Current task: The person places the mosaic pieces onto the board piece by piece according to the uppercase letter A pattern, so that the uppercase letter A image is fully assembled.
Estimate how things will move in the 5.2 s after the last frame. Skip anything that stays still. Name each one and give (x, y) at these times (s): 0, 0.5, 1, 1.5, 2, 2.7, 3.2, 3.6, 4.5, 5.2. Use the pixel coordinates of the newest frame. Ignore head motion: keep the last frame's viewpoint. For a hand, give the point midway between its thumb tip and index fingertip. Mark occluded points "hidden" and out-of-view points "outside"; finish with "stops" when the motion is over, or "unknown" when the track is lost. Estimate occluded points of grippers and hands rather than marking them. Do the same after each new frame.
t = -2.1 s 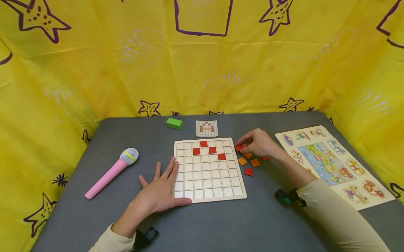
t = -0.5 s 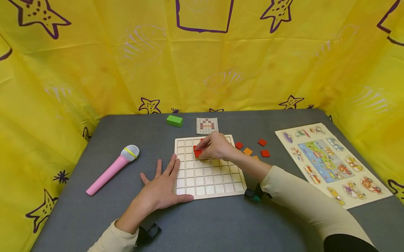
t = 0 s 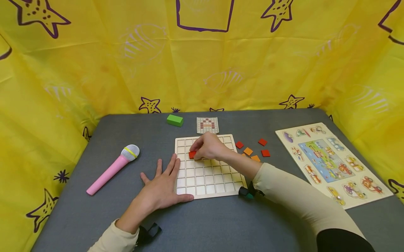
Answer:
right hand: (190, 157) (188, 157) (186, 158) (187, 158) (187, 158) (200, 150) (225, 143) (236, 143) stops

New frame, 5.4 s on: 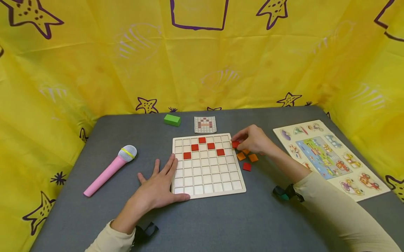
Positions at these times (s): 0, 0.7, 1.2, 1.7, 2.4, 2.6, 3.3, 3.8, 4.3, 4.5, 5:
red square mosaic tile: (235, 144) (229, 152) (225, 157) (223, 159) stops
right hand: (234, 146) (227, 154) (224, 159) (222, 161) (221, 162) (221, 162) (221, 160) (226, 153) (238, 145) (244, 142) (253, 138)

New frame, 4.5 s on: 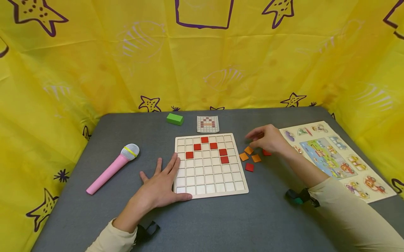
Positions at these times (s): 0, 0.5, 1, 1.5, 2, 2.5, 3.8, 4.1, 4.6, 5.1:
red square mosaic tile: hidden hidden (263, 140) (262, 141) (262, 140) (260, 140) (239, 143) (233, 145) (221, 151) (208, 157)
right hand: (247, 142) (257, 139) (262, 141) (262, 143) (262, 142) (259, 141) (238, 144) (231, 147) (219, 153) (207, 159)

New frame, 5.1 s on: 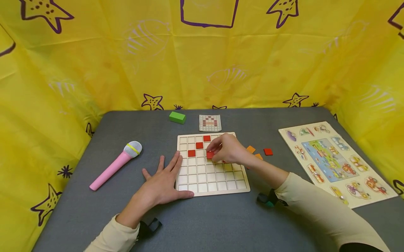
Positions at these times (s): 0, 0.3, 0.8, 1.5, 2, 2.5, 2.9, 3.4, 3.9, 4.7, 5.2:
red square mosaic tile: (210, 155) (205, 157) (198, 159) (193, 160) stops
right hand: (209, 158) (205, 160) (197, 161) (193, 163) (190, 163) (191, 163) (195, 160) (205, 156) (219, 153) (244, 147) (257, 149)

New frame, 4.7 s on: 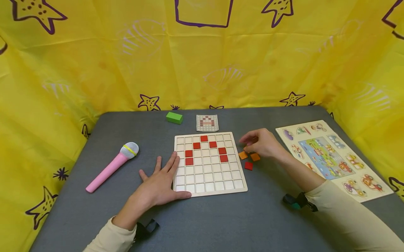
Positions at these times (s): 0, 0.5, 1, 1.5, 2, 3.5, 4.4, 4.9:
red square mosaic tile: hidden hidden (265, 150) (265, 151) (264, 151) (240, 153) (228, 159) (226, 161)
right hand: (242, 147) (254, 148) (262, 152) (264, 153) (262, 152) (238, 156) (226, 161) (224, 164)

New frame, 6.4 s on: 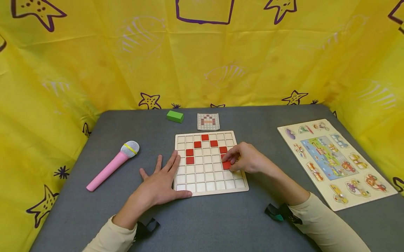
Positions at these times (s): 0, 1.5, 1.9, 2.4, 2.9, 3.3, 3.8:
right hand: (226, 168) (236, 163) (244, 164) (247, 166) (247, 167) (248, 166) (247, 164)

